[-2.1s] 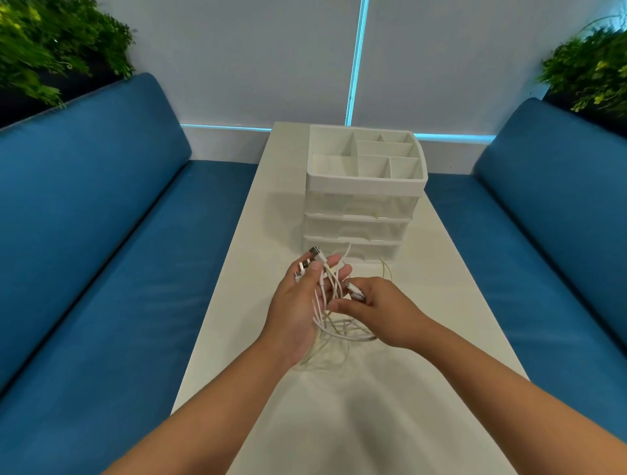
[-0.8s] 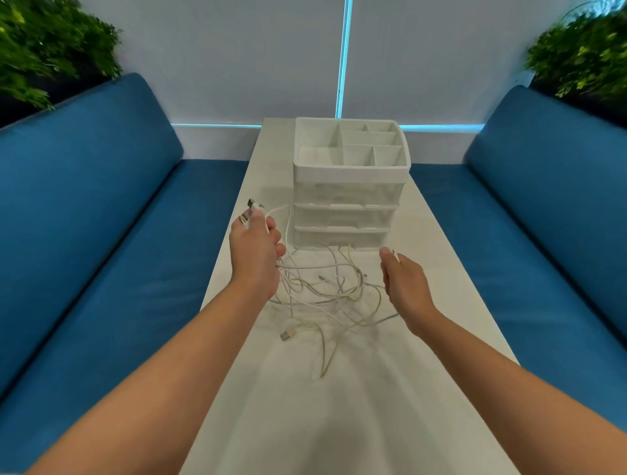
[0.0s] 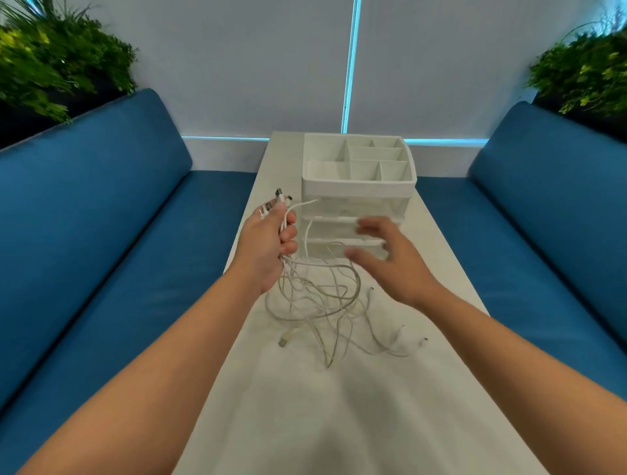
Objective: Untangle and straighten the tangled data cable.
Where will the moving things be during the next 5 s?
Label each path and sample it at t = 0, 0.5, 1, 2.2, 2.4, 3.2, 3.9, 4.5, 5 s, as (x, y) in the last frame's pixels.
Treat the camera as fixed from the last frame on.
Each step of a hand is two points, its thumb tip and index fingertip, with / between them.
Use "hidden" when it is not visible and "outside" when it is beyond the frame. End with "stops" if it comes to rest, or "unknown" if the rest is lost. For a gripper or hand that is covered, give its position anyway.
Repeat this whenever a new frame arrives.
bundle of white data cables: (312, 286) (294, 280) (328, 301) (325, 302) (323, 295) (307, 280) (304, 239) (313, 238) (319, 272)
left hand: (285, 202)/(290, 205) (231, 157)/(239, 163) (312, 207)/(318, 208) (307, 241)/(310, 227) (281, 225)/(282, 209) (244, 201)/(239, 188) (224, 151)/(221, 135) (291, 106)/(301, 117) (302, 156)/(311, 168)
right hand: (345, 249)/(359, 219) (391, 312)/(390, 319) (321, 214)/(333, 194) (360, 219)/(354, 223) (386, 229)/(380, 228) (426, 266)/(412, 273) (432, 226)/(427, 238) (367, 135)/(362, 154) (348, 239)/(340, 237)

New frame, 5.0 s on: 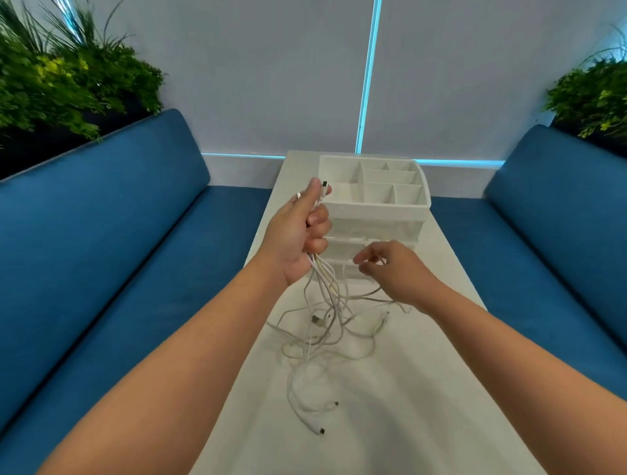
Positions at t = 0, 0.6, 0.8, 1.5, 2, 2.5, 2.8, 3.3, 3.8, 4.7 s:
bundle of white data cables: (330, 296) (337, 308) (344, 312) (342, 315) (344, 325) (340, 330) (338, 332) (328, 291) (334, 295) (371, 246)
left hand: (317, 182)/(326, 193) (329, 186)/(352, 204) (358, 242)/(361, 226) (344, 244)/(358, 236) (342, 248)/(357, 244) (355, 257)/(359, 258) (341, 249)/(348, 259) (274, 177)/(286, 186) (323, 178)/(334, 188) (278, 84)/(286, 92)
right hand: (360, 263)/(353, 261) (329, 276)/(343, 301) (346, 284)/(352, 303) (344, 295)/(345, 306) (339, 298)/(355, 323) (330, 298)/(348, 324) (332, 316)/(358, 324) (388, 356)/(402, 349) (336, 309)/(334, 253) (370, 254)/(367, 268)

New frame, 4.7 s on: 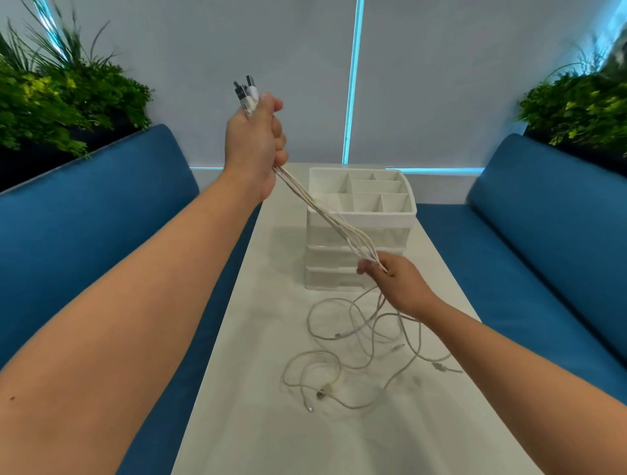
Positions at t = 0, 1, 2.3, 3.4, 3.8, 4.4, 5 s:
bundle of white data cables: (362, 253) (331, 286) (348, 290) (341, 298) (328, 307) (324, 316) (323, 326)
left hand: (270, 104)/(278, 111) (290, 130)/(298, 137) (306, 156)/(313, 168) (304, 186)/(316, 198) (311, 193)/(308, 219) (308, 209)/(302, 222) (327, 220)/(313, 237)
right hand: (362, 260)/(359, 274) (371, 326)/(368, 336) (403, 290)/(396, 304) (320, 246)/(321, 249) (344, 228)/(341, 235) (397, 239)/(389, 243) (353, 242)/(357, 232)

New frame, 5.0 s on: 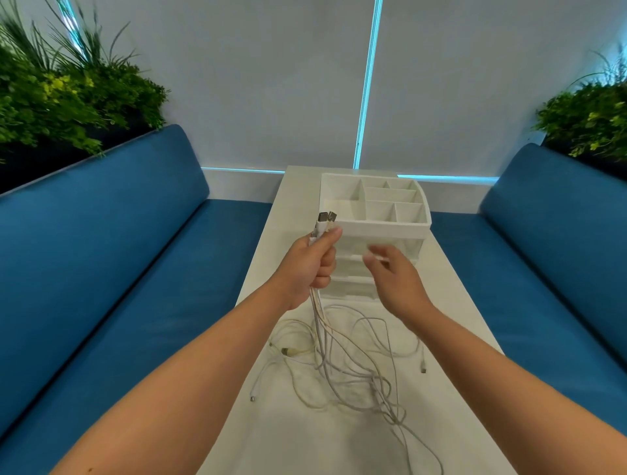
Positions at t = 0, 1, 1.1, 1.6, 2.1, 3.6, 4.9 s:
bundle of white data cables: (331, 341) (371, 358) (372, 356) (367, 350) (342, 348) (373, 359) (388, 362)
left hand: (339, 230)/(324, 247) (388, 239)/(375, 271) (387, 243)/(377, 267) (384, 224)/(366, 254) (338, 223)/(321, 249) (346, 188)/(363, 194) (388, 238)/(383, 245)
right hand: (366, 254)/(369, 242) (403, 245)/(383, 254) (405, 275)/(393, 279) (444, 355)/(429, 343) (435, 254)/(431, 260) (331, 281)/(341, 298) (345, 283)/(355, 302)

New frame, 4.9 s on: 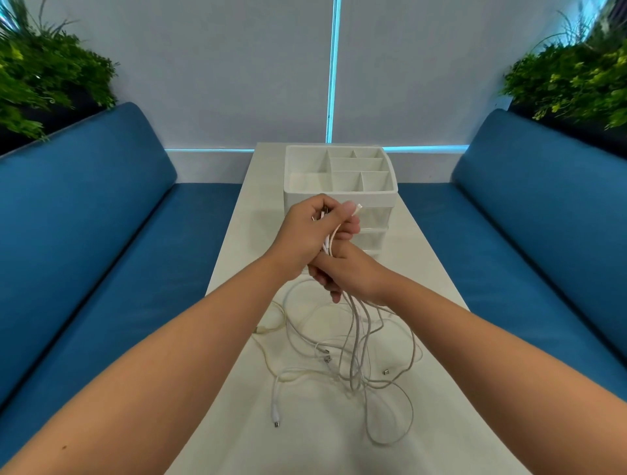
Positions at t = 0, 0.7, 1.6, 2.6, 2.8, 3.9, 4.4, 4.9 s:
bundle of white data cables: (355, 328) (354, 329) (342, 330) (356, 320) (350, 323) (349, 355) (353, 355) (359, 311)
left hand: (350, 206)/(346, 214) (316, 195)/(327, 194) (343, 226)/(333, 223) (320, 222)/(327, 213) (326, 225)/(345, 229) (333, 225)/(326, 207) (331, 212)/(330, 216) (325, 181)/(334, 204)
right hand: (309, 254)/(319, 272) (321, 243)/(326, 284) (325, 259)/(329, 282) (331, 243)/(325, 261) (330, 245)/(327, 264) (317, 273)/(314, 295) (321, 266)/(321, 288) (335, 249)/(336, 275)

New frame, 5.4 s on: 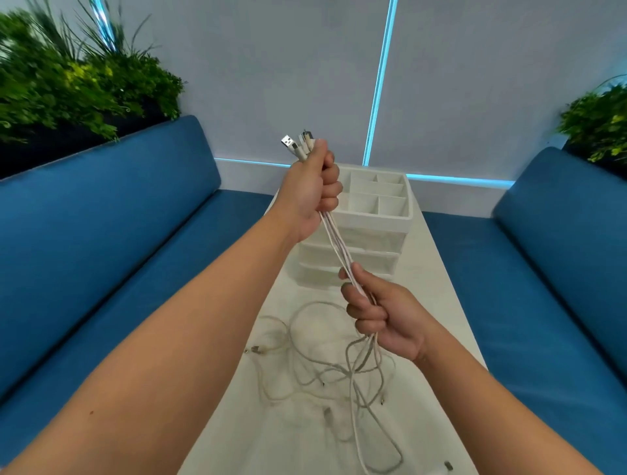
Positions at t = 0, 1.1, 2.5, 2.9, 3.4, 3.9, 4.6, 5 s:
bundle of white data cables: (357, 294) (327, 295) (330, 306) (338, 305) (327, 320) (328, 317) (333, 321) (331, 317)
left hand: (323, 144)/(327, 167) (293, 148)/(296, 171) (276, 147)/(282, 169) (275, 143)/(282, 163) (306, 173)/(303, 198) (304, 176)/(317, 201) (303, 179)/(305, 201) (302, 168)/(299, 193)
right hand: (350, 266)/(342, 281) (322, 290)/(332, 314) (332, 318)/(348, 342) (352, 327)/(345, 325) (298, 249)/(304, 246) (307, 252)/(301, 248) (313, 269)/(311, 265) (308, 257)/(323, 264)

